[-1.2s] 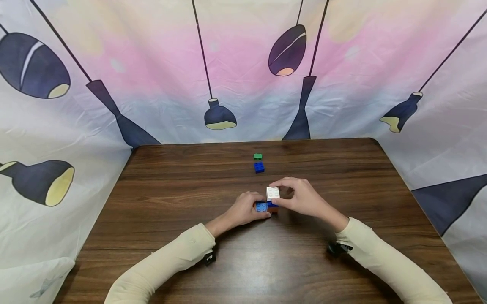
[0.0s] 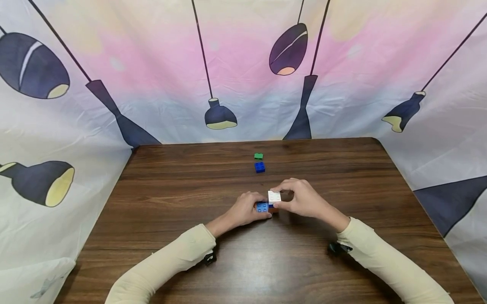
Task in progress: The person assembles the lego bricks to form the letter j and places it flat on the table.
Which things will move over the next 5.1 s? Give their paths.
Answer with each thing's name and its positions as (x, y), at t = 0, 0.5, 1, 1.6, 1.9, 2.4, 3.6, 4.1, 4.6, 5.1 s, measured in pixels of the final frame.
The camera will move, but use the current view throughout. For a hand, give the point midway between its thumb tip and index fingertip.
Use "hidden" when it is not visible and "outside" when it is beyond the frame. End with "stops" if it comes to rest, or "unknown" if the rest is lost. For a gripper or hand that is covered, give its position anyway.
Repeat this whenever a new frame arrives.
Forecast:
right hand: (266, 199) (267, 200) (267, 200) (269, 186) (267, 177) (261, 169) (253, 165) stops

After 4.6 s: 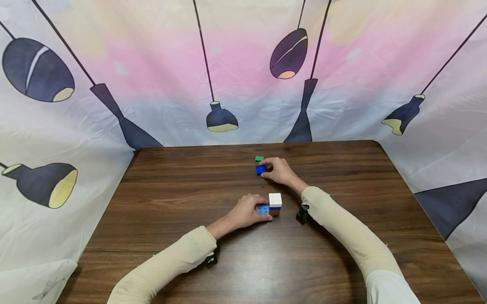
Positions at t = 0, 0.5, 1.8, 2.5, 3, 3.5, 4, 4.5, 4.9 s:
dark blue lego brick: (261, 170) (263, 170) (270, 170) (274, 182) (276, 190) (276, 195) stops
right hand: (254, 169) (255, 169) (263, 171) (267, 183) (269, 191) (269, 196) stops

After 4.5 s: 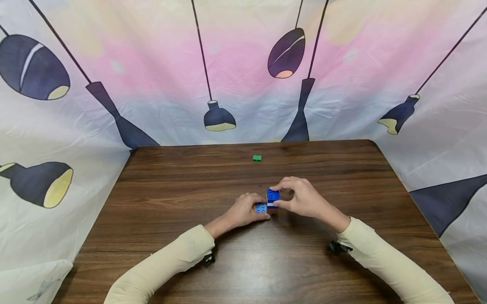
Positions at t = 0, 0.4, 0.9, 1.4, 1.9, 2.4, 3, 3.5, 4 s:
white lego brick: (271, 204) (271, 204) (271, 204) (271, 204) (272, 204) (272, 199) (271, 188) (270, 182) (269, 178)
dark blue lego brick: (273, 196) (274, 195) (274, 195) (274, 195) (273, 196) (273, 189) (271, 179) (270, 174) (269, 171)
left hand: (264, 211) (263, 211) (260, 210) (250, 209) (247, 209) (247, 207) (247, 202) (247, 198) (246, 197)
right hand: (266, 198) (266, 198) (268, 196) (270, 199) (270, 199) (269, 193) (268, 181) (267, 175) (265, 174)

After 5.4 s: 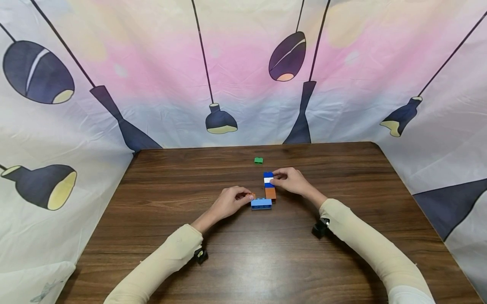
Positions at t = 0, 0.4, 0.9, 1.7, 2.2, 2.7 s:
green lego brick: (259, 160) (259, 160) (259, 160) (258, 160) (261, 163) (265, 168)
right hand: (265, 177) (267, 172) (263, 160) (253, 160) (256, 163) (261, 167)

